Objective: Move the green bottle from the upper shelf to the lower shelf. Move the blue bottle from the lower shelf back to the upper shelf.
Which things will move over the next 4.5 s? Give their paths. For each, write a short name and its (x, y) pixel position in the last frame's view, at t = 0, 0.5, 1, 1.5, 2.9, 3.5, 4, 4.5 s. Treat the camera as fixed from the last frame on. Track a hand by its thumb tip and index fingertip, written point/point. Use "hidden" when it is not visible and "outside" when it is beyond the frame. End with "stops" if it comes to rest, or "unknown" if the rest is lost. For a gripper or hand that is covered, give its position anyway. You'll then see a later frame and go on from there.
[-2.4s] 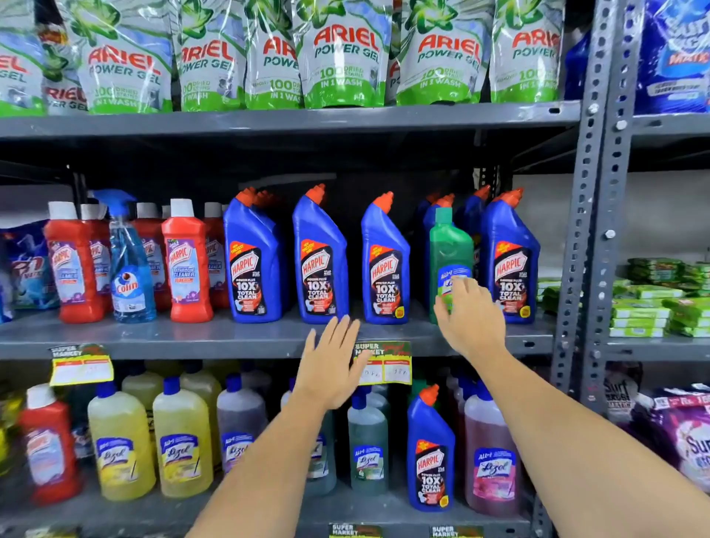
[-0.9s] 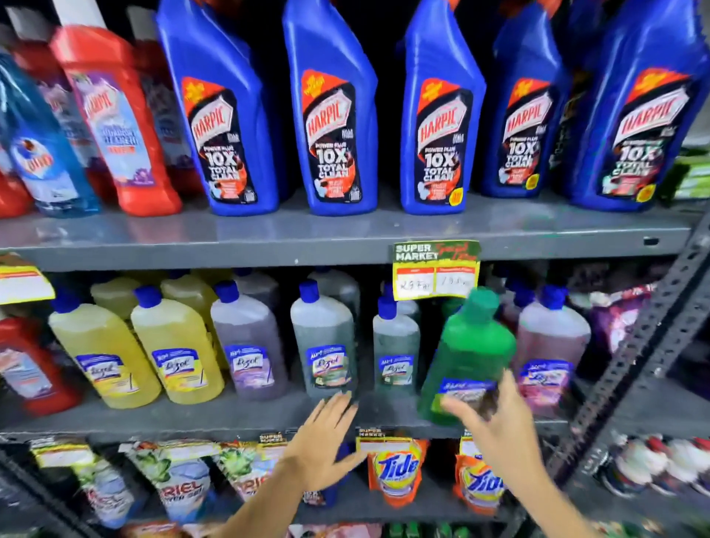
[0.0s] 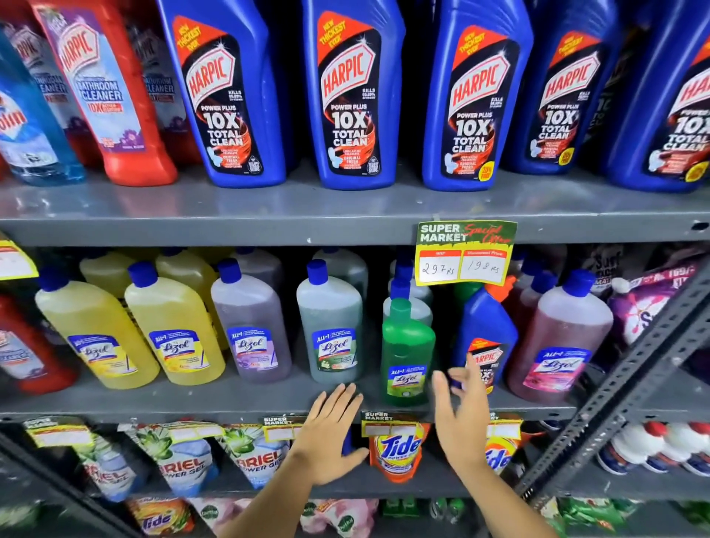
blue Harpic bottle: (485, 337) (484, 338) (520, 366) outside (587, 78) (586, 76) (588, 92) (588, 92)
left hand: (367, 446)/(360, 390) (357, 456)/(358, 391) (377, 389)/(386, 341) (414, 244)/(398, 206) (423, 243)/(401, 210) (421, 244)/(400, 209) (395, 293)/(385, 243) (358, 428)/(351, 415)
right hand: (433, 374)/(457, 358) (449, 350)/(513, 323) (477, 382)/(547, 337) (661, 99)/outside (520, 158)/(638, 90) (521, 153)/(642, 87) (562, 260)/(591, 236) (399, 380)/(434, 337)

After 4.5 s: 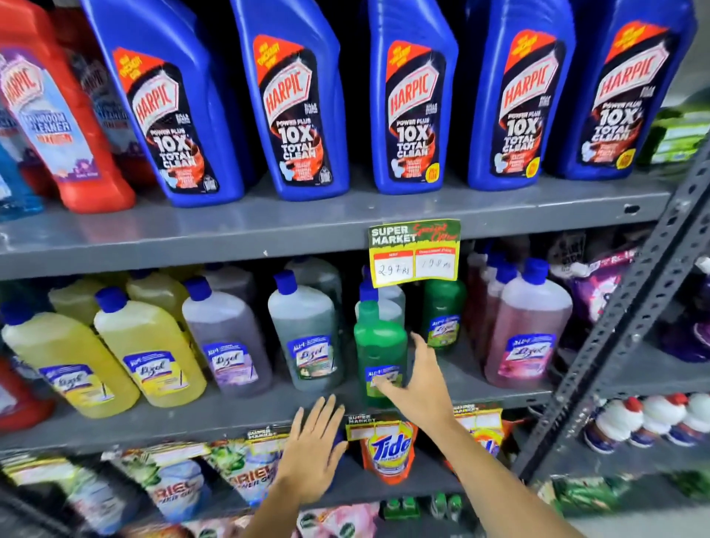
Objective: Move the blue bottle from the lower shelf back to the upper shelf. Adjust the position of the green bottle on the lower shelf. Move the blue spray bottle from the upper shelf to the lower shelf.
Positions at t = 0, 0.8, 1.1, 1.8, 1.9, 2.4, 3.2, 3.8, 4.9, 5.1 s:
green Lizol bottle: (380, 355) (432, 343) (453, 340) (450, 334) (449, 333) (445, 337) hidden hidden hidden hidden
blue Colin spray bottle: (8, 183) (8, 183) (8, 183) (8, 183) (8, 183) (8, 183) (8, 183) (8, 183) outside outside
left hand: (340, 433)/(335, 421) (346, 440)/(339, 415) (347, 440)/(337, 416) (349, 441)/(338, 417) (349, 442)/(338, 419) (262, 410)/(251, 374) outside outside outside outside
right hand: (374, 381)/(407, 336) (404, 370)/(447, 346) (424, 367)/(468, 344) (422, 360)/(464, 335) (420, 361)/(463, 337) (386, 383)/(403, 345) outside outside outside outside

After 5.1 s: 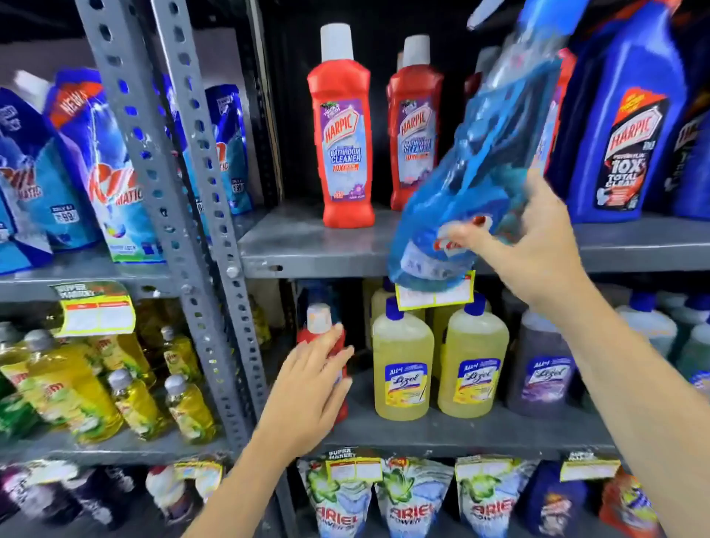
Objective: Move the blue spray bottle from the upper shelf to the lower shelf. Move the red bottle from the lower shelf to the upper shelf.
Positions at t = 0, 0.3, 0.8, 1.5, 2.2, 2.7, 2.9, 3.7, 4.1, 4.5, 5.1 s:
blue Colin spray bottle: (477, 161) (413, 365) (423, 380) (419, 379) (410, 377) stops
red Harpic bottle: (322, 357) (322, 357) (322, 357) (322, 357) (324, 365) (339, 314) (428, 175) (447, 135) (429, 132) stops
left hand: (350, 377)/(351, 352) (341, 462)/(343, 429) (343, 483)/(338, 440) (342, 480)/(337, 439) (339, 482)/(334, 440) (344, 458)/(338, 414) (343, 366)/(340, 332) (355, 265)/(346, 246) stops
right hand: (443, 233)/(472, 184) (408, 413)/(421, 367) (423, 415)/(431, 380) (415, 430)/(444, 393) (310, 391)/(338, 355) (328, 355)/(344, 319) (388, 249)/(411, 206) (420, 234)/(443, 179) (403, 217)/(429, 174) (412, 216)/(423, 169) (408, 216)/(426, 184)

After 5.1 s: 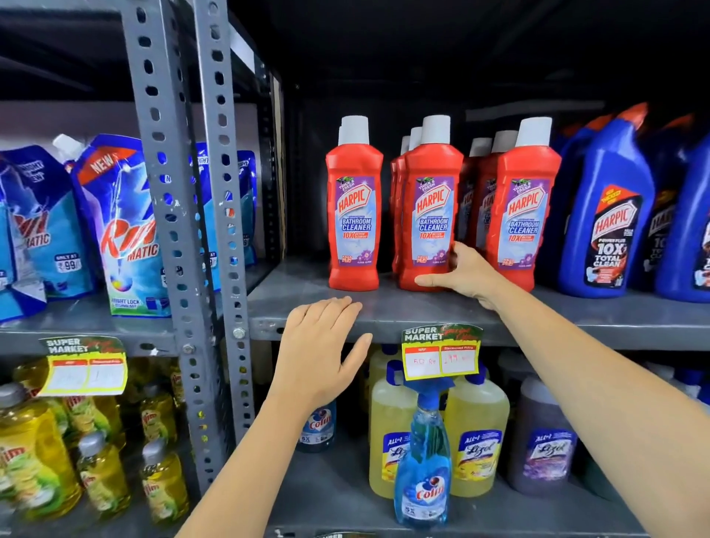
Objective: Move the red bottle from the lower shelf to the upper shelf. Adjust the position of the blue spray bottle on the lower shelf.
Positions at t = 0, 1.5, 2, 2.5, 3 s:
blue Colin spray bottle: (424, 455) (349, 443) (319, 423) stops
left hand: (365, 333)/(355, 308) outside/(318, 516) outside/(316, 516) stops
right hand: (413, 281)/(429, 250) (339, 472)/(368, 457) (314, 455)/(335, 429) stops

